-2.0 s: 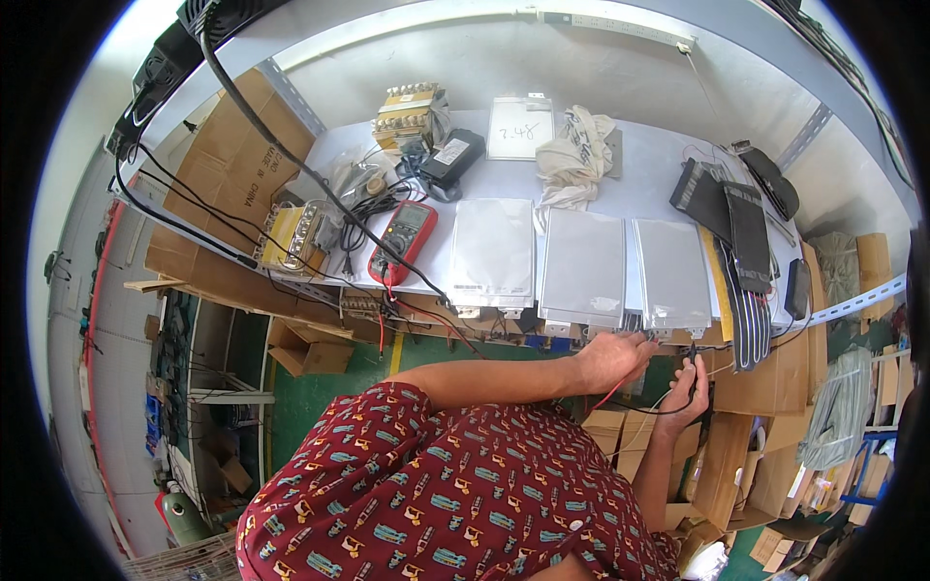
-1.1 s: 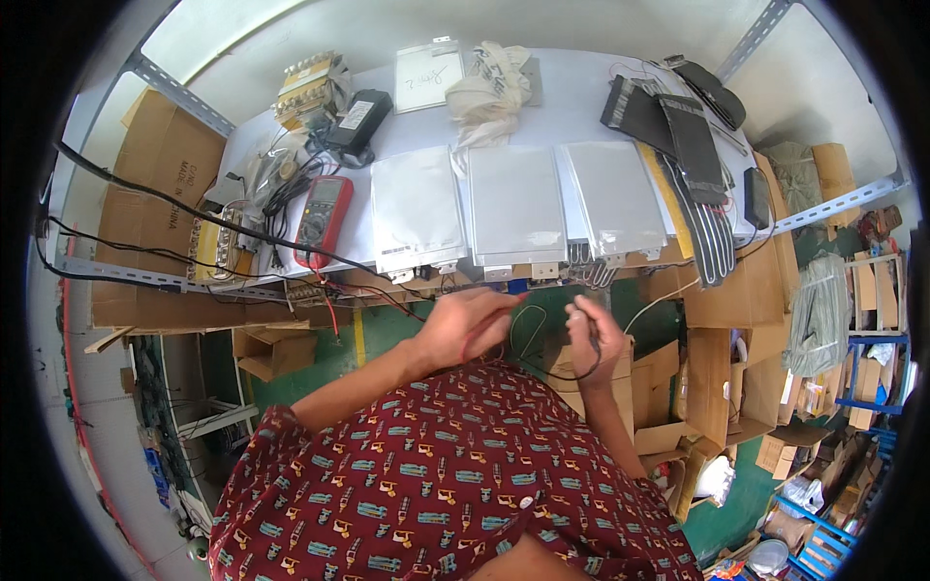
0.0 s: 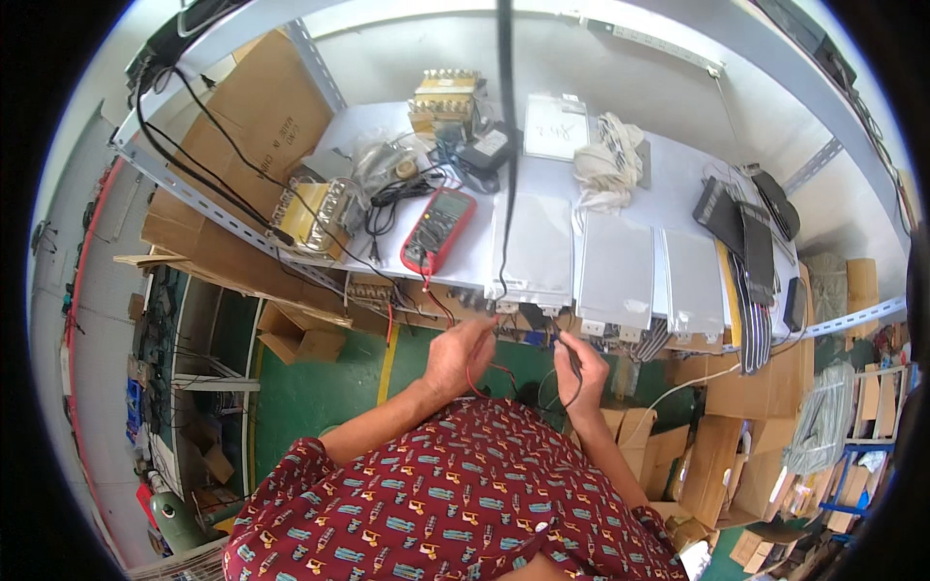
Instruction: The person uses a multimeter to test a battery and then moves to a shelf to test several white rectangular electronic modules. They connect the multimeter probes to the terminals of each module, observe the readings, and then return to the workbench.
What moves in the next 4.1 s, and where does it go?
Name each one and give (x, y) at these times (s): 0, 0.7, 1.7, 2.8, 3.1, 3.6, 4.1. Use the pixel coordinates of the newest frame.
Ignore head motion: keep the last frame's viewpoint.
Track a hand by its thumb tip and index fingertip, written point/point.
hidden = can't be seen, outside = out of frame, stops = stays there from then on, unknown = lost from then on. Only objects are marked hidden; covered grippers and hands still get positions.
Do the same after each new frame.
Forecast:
red test probe with lead: (481, 338) (483, 336) (554, 349) (553, 361) (553, 360) (553, 361) (552, 349)
black test probe with lead: (567, 347) (568, 346) (632, 372) (637, 368) stops
left hand: (487, 337)/(492, 320) (489, 337)/(492, 319) (562, 350)/(571, 334) (567, 349)/(572, 334) (569, 349)/(568, 337) (568, 350)/(571, 335) (560, 346)/(560, 342)
right hand: (560, 346)/(566, 334) (561, 345)/(565, 333) (627, 365)/(633, 354) stops

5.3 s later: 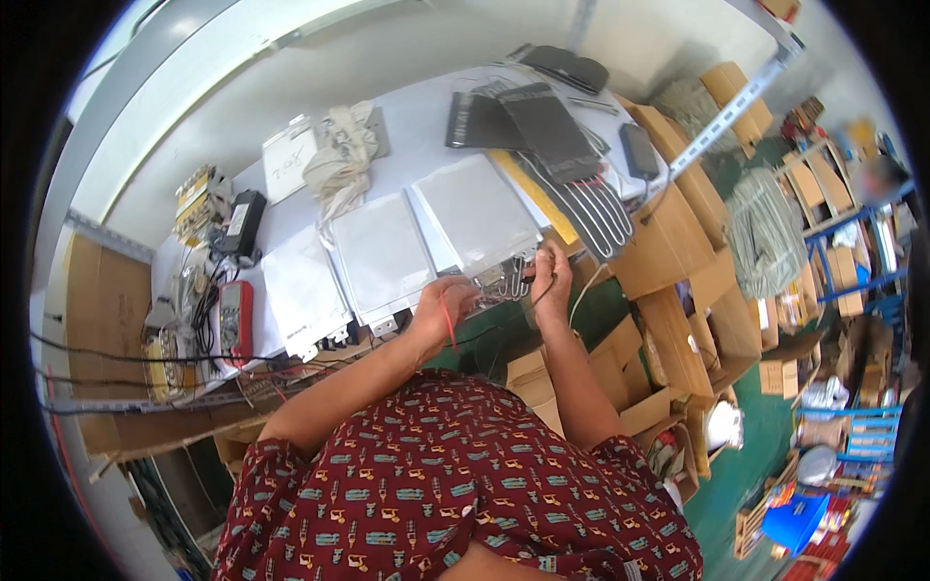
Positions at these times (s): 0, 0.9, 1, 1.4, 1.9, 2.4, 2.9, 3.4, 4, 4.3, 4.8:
red test probe with lead: (445, 306) (484, 259) (491, 254) (499, 268) (478, 291) (485, 334) (426, 391) (405, 416) (417, 433) (404, 441) (391, 440)
black test probe with lead: (552, 266) (559, 250) (560, 248) (565, 259) (556, 252) (552, 294) (476, 372) (424, 406) (427, 420) (410, 431) (398, 424)
silver-white flat battery cells: (477, 212) (481, 187) (484, 183) (487, 190) (476, 213) (472, 219) stops
left hand: (464, 289)/(468, 283) (489, 228)/(497, 240) (497, 223)/(503, 239) (502, 241)/(503, 257) (482, 271)/(492, 288) (490, 320)/(488, 320) (429, 380)/(429, 380) (403, 413)/(406, 410) (407, 433)/(409, 428) (401, 436)/(403, 431) (397, 432)/(400, 429)
right hand: (543, 252)/(545, 242) (553, 235)/(556, 229) (556, 235)/(559, 232) (559, 243)/(560, 234) (549, 250)/(550, 239) (560, 273)/(551, 270) (474, 341)/(468, 334) (406, 390)/(409, 384) (409, 409)/(410, 403) (393, 416)/(395, 410) (381, 410)/(384, 400)

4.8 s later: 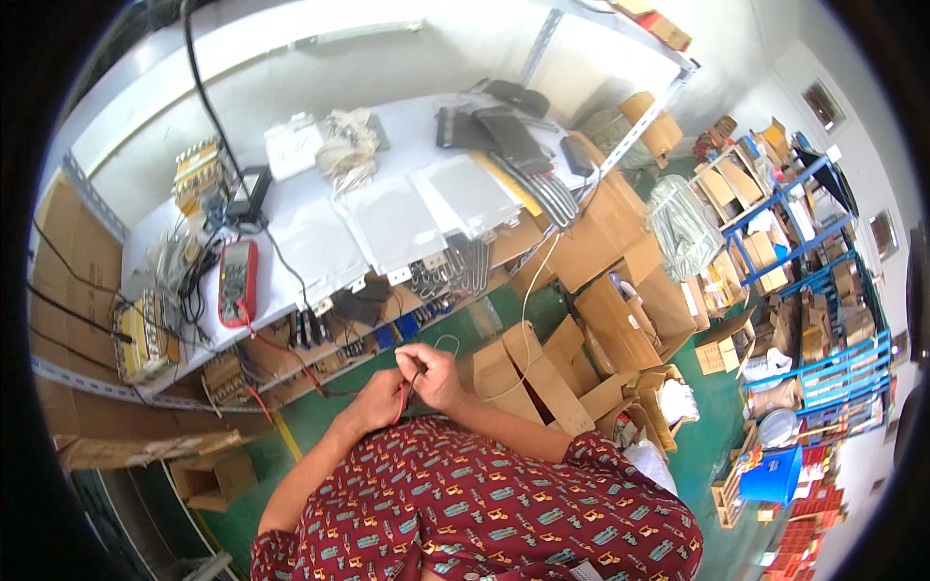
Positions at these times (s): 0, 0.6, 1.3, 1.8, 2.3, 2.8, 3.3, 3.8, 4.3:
red digital multimeter: (237, 282) (237, 282) (237, 282) (242, 273) (253, 313) (253, 470) (236, 533) (217, 536) (192, 543)
red test probe with lead: (403, 399) (401, 394) (315, 359) (227, 344) hidden hidden hidden hidden hidden
black test probe with lead: (416, 372) (413, 366) (383, 352) (351, 337) (339, 338) (274, 438) hidden hidden hidden
left hand: (410, 388)/(410, 388) (411, 387)/(408, 386) (313, 341)/(296, 334) (270, 295)/(221, 290) (276, 338)/(241, 329) (288, 477)/(261, 486) (250, 530)/(246, 548) (221, 536)/(231, 538) (196, 545)/(205, 548)
right hand: (399, 358)/(400, 350) (396, 355)/(396, 345) (363, 347)/(365, 343) (339, 343)/(348, 345) (331, 355)/(334, 353) (267, 445)/(260, 440) (242, 529)/(242, 526) (225, 537)/(223, 530) (197, 538)/(199, 535)

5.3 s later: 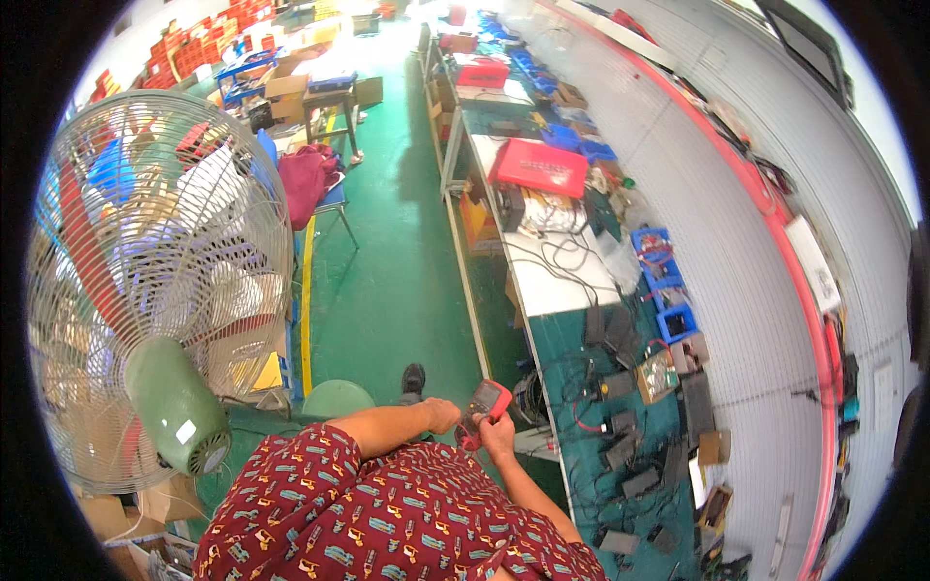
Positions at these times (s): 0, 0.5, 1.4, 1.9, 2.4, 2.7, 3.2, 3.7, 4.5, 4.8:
red digital multimeter: (482, 411) (463, 277) (409, 153) (403, 119) (397, 78) (395, 62) (400, 45) (402, 34) (405, 18) (404, 9)
red test probe with lead: hidden hidden hidden (380, 132) (376, 100) (376, 75) (381, 55) (392, 34) (391, 28) (384, 20)
left hand: (444, 427)/(446, 426) (431, 299)/(433, 299) (396, 187)/(395, 189) (379, 132)/(378, 133) (376, 99)/(376, 100) (374, 76)/(374, 75) (382, 55)/(382, 55) (395, 32)/(394, 36) (393, 27)/(391, 29) (386, 19)/(385, 21)
right hand: (478, 415)/(487, 411) (457, 283)/(469, 281) (406, 154)/(414, 157) (399, 120)/(407, 124) (394, 78)/(398, 81) (394, 62)/(397, 65) (399, 46)/(403, 48) (400, 35)/(401, 37) (404, 19)/(405, 20) (403, 11)/(404, 11)

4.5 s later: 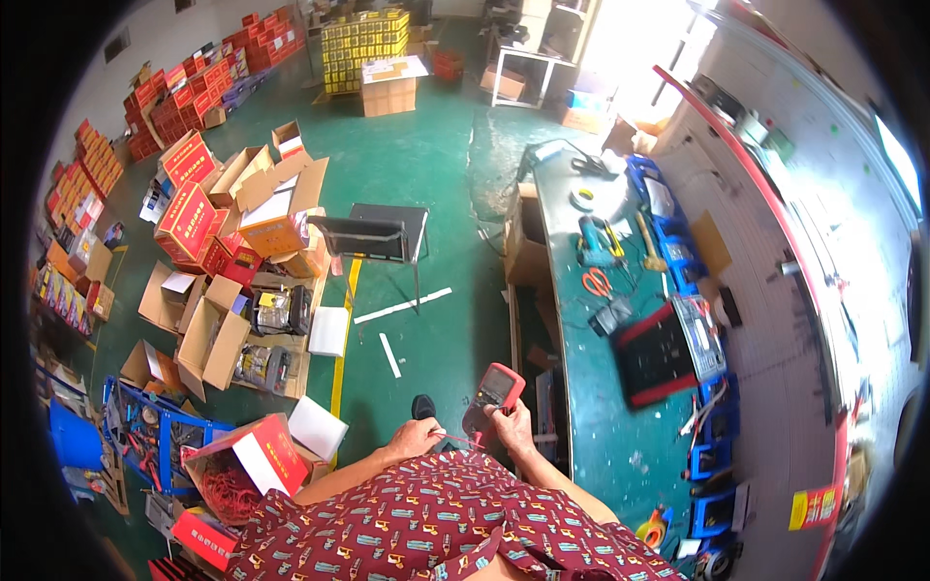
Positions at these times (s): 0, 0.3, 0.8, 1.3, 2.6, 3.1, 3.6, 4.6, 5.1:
red digital multimeter: (493, 401) (491, 297) (493, 172) (513, 150) (462, 54) (466, 46) (478, 35) (489, 25) (491, 21)
red test probe with lead: (437, 433) (411, 333) (428, 214) (460, 167) (391, 109) (415, 75) (429, 57) (455, 38) (457, 37)
left hand: (442, 433)/(436, 432) (419, 330)/(415, 333) (434, 210)/(426, 217) (465, 165)/(458, 170) (394, 107)/(389, 113) (416, 76)/(414, 76) (430, 57)/(428, 58) (455, 37)/(454, 37) (458, 37)/(456, 37)
right hand: (488, 406)/(491, 396) (484, 305)/(489, 297) (489, 175)/(492, 172) (510, 148)/(515, 153) (462, 52)/(462, 56) (465, 45)/(466, 47) (478, 34)/(478, 36) (488, 25)/(490, 26) (491, 21)/(492, 22)

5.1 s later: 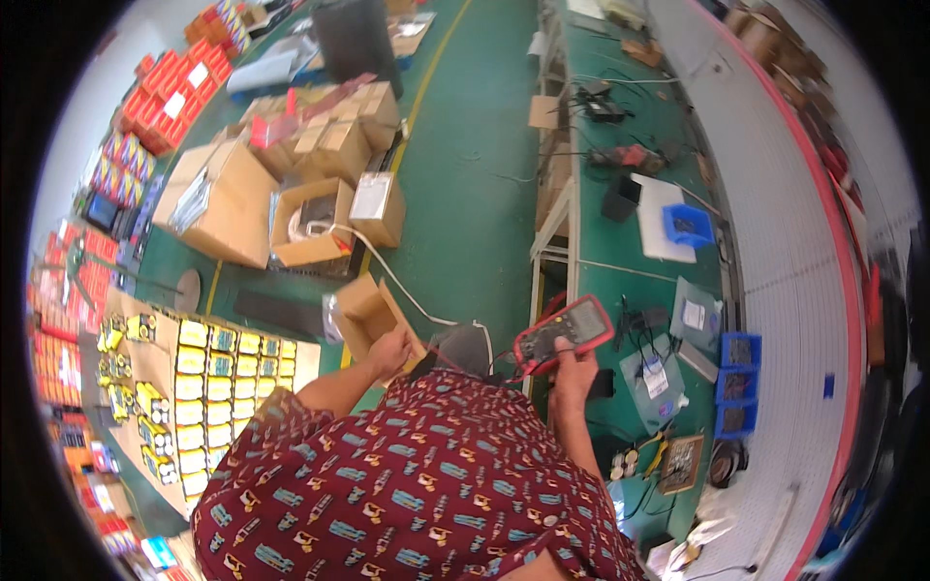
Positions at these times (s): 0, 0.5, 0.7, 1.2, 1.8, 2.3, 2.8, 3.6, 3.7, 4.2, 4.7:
red digital multimeter: (562, 336) (522, 193) (509, 150) (491, 59) (490, 21) (475, 1) outside outside outside outside outside
red test probe with lead: (404, 346) (388, 273) (387, 222) (394, 150) (413, 55) (406, 64) (408, 43) (410, 26) stops
left hand: (407, 345)/(402, 337) (387, 273)/(385, 268) (386, 224)/(383, 220) (397, 152)/(391, 152) (413, 58)/(411, 57) (408, 63)/(404, 66) (409, 41)/(406, 44) (404, 29)/(403, 28) stops
right hand: (559, 337)/(566, 334) (523, 192)/(529, 194) (508, 148)/(513, 151) (490, 59)/(493, 63) (490, 21)/(493, 23) outside/(477, 2) outside outside outside outside outside

